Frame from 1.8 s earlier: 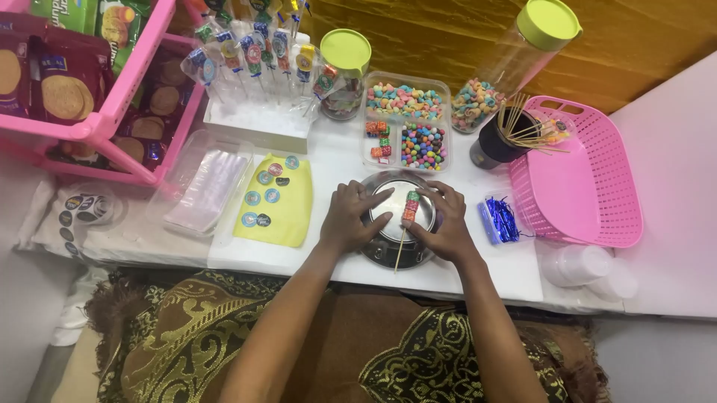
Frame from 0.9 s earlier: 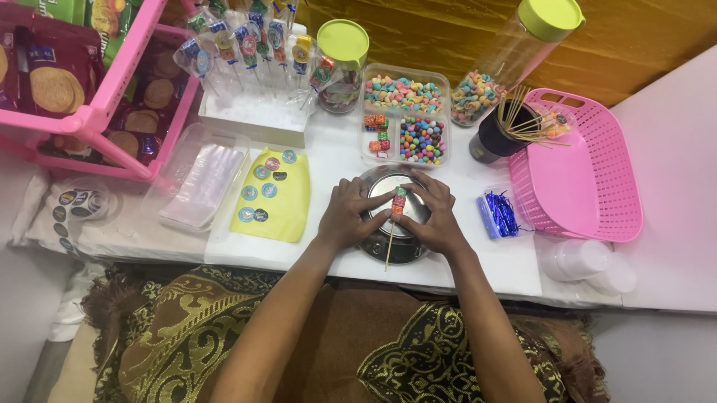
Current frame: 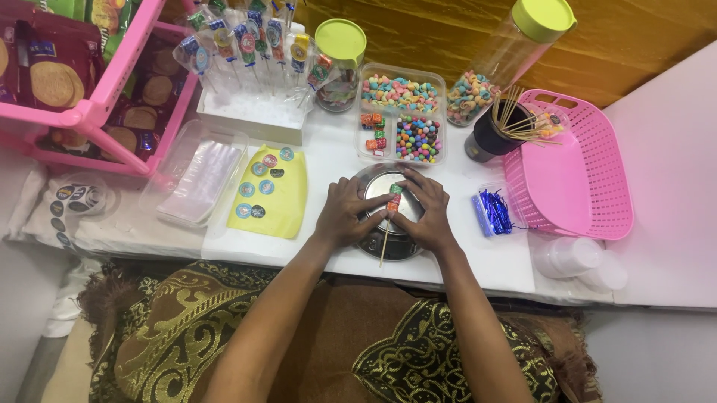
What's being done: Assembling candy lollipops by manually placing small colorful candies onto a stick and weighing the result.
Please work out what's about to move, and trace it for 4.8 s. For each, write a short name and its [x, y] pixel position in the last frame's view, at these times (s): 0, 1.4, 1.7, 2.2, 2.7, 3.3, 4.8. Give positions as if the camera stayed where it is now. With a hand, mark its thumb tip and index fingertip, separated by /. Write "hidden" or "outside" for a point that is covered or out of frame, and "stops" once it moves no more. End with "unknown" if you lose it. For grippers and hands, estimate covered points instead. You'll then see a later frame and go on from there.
wooden skewer with colorful candies: [391, 210] [410, 206] stops
left hand: [390, 214]/[397, 197] [385, 207]/[385, 194] [384, 205]/[385, 193] [383, 206]/[384, 194] [383, 208]/[383, 194] [382, 206]/[383, 194] [370, 192]/[370, 182]
right hand: [387, 215]/[397, 185] [407, 213]/[412, 202] [403, 210]/[407, 198] [400, 207]/[403, 197] [404, 217]/[412, 186] [456, 210]/[454, 206] [467, 212]/[458, 219]

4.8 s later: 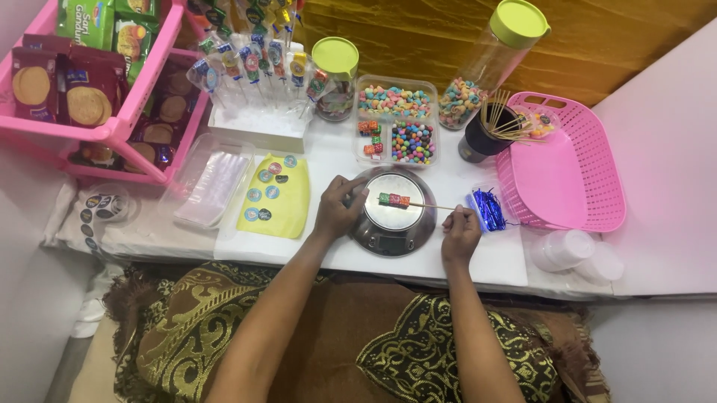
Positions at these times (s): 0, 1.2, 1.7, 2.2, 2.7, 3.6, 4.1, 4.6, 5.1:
wooden skewer with colorful candies: [404, 201] [404, 201] [404, 200] [405, 201] [404, 200] [424, 205] [410, 203] [411, 203] [402, 202]
small clear plastic bag: hidden hidden [205, 149] [312, 168] [389, 196] [428, 214] [424, 208] [424, 207] [404, 195]
left hand: [367, 190]/[367, 182] [213, 170]/[210, 171] [220, 152]/[197, 146] [313, 159]/[315, 155] [386, 194]/[381, 186] [406, 221]/[416, 211] [406, 202]/[397, 201] [404, 200]/[406, 201] [393, 186]/[394, 183]
right hand: [461, 207]/[453, 214] [460, 207]/[452, 213] [460, 206]/[452, 214] [461, 206]/[453, 215] [454, 205]/[455, 213] [428, 216]/[437, 209] [441, 213]/[443, 216] [452, 209]/[458, 210] [452, 214]/[451, 216]

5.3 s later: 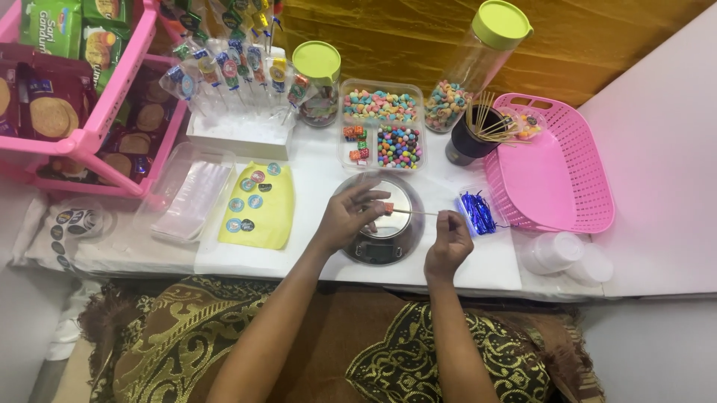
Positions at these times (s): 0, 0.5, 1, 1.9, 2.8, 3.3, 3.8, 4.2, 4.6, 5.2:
small clear plastic bag: [381, 204] [357, 205] [354, 204] [348, 201] [355, 204] [353, 204] [343, 200] [345, 204] [340, 205] [341, 214]
left hand: [387, 210]/[382, 182] [339, 188]/[345, 201] [311, 223]/[356, 200] [354, 198]/[356, 212] [354, 199]/[357, 209] [360, 205]/[359, 214] [335, 191]/[342, 201] [350, 198]/[346, 210] [317, 185]/[330, 179] [324, 188]/[334, 186]
right hand: [442, 213]/[438, 214] [381, 212]/[390, 202] [389, 210]/[406, 203] [385, 214]/[393, 212] [383, 213]/[393, 218] [372, 211]/[374, 212] [353, 231]/[372, 204] [360, 221]/[360, 211] [351, 229]/[363, 204] [349, 235]/[356, 215]

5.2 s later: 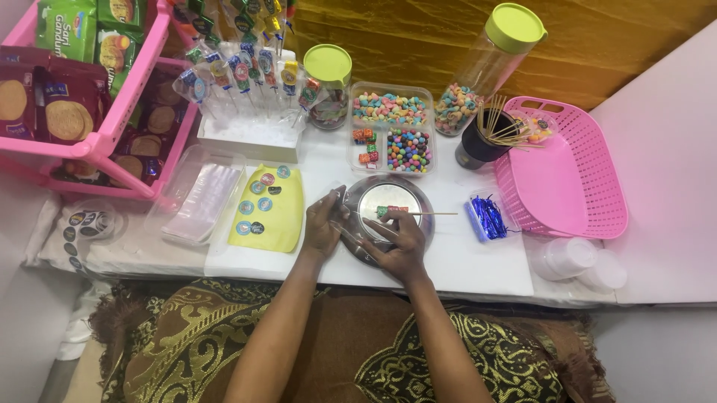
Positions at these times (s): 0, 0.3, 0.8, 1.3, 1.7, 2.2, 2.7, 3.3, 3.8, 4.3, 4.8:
wooden skewer with colorful candies: [402, 212] [402, 212] [402, 212] [402, 212] [402, 212] [401, 211] [403, 212] [395, 211] [381, 205] [386, 196] [390, 198]
small clear plastic bag: [351, 218] [352, 215] [351, 208] [348, 184] [329, 196] [321, 196] [324, 198] [328, 195] [335, 187] [348, 183] [371, 184]
left hand: [333, 192]/[344, 190] [333, 191]/[342, 195] [339, 194]/[353, 174] [375, 181]/[370, 171] [331, 174]/[329, 163] [320, 185]/[324, 172] [324, 184]/[321, 170] [333, 184]/[329, 169] [335, 182]/[334, 170] [365, 183]/[351, 162] [383, 184]/[384, 167]
right hand: [358, 240]/[366, 220] [358, 240]/[368, 216] [377, 227]/[374, 207] [370, 227]/[385, 202] [374, 224]/[381, 210] [396, 223]/[400, 208] [401, 217]/[406, 207] [394, 216]/[400, 205] [378, 209]/[386, 200] [381, 201]/[398, 195] [396, 204]/[412, 190]

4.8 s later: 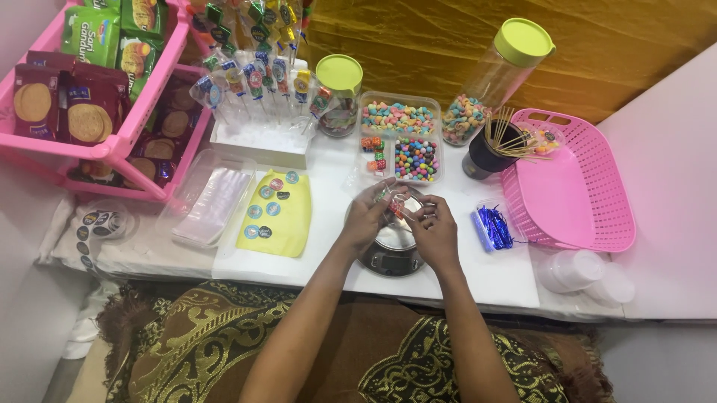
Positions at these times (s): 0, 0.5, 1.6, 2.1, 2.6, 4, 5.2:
wooden skewer with colorful candies: [398, 208] [397, 206] [391, 203] [391, 206] [380, 199] stops
left hand: [390, 194]/[392, 177] [391, 203]/[397, 206] [405, 194]/[417, 199] [409, 196]/[423, 195] [390, 189]/[403, 184] [397, 187]/[404, 187] [386, 187]/[399, 180]
right hand: [403, 214]/[420, 201] [399, 211]/[409, 202] [393, 215]/[397, 218] [398, 217]/[399, 222] [444, 229]/[439, 213] [396, 213]/[400, 208] [390, 212]/[397, 203]

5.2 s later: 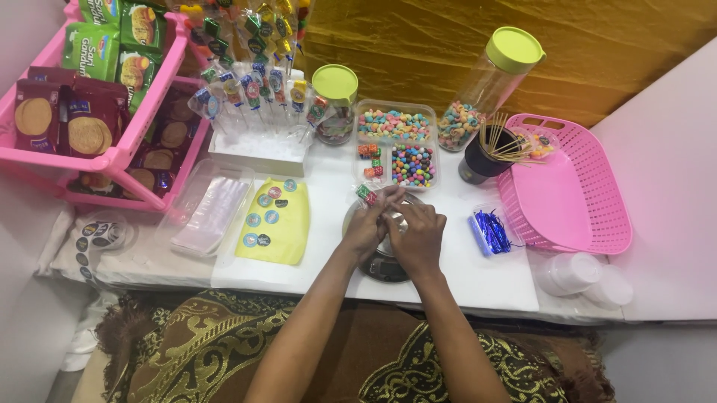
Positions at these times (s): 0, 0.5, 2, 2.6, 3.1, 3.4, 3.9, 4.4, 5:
wooden skewer with colorful candies: [375, 203] [376, 204] [405, 198] [408, 208] [380, 189] [395, 191] [393, 191] [390, 191] [402, 196]
small clear plastic bag: [366, 195] [367, 195] [403, 189] [407, 201] [373, 182] [389, 185] [387, 186] [383, 185] [398, 189]
left hand: [382, 192]/[395, 185] [382, 195]/[394, 185] [410, 206]/[416, 208] [412, 221]/[412, 224] [389, 189]/[397, 205] [405, 196]/[407, 211] [401, 197]/[405, 206] [399, 196]/[402, 205] [408, 205]/[409, 212]
right hand: [386, 217]/[393, 208] [386, 217]/[388, 217] [407, 207]/[408, 205] [422, 229]/[410, 217] [413, 229]/[415, 229] [411, 224]/[422, 229] [417, 225]/[414, 222] [407, 227]/[416, 217] [401, 231]/[415, 215]

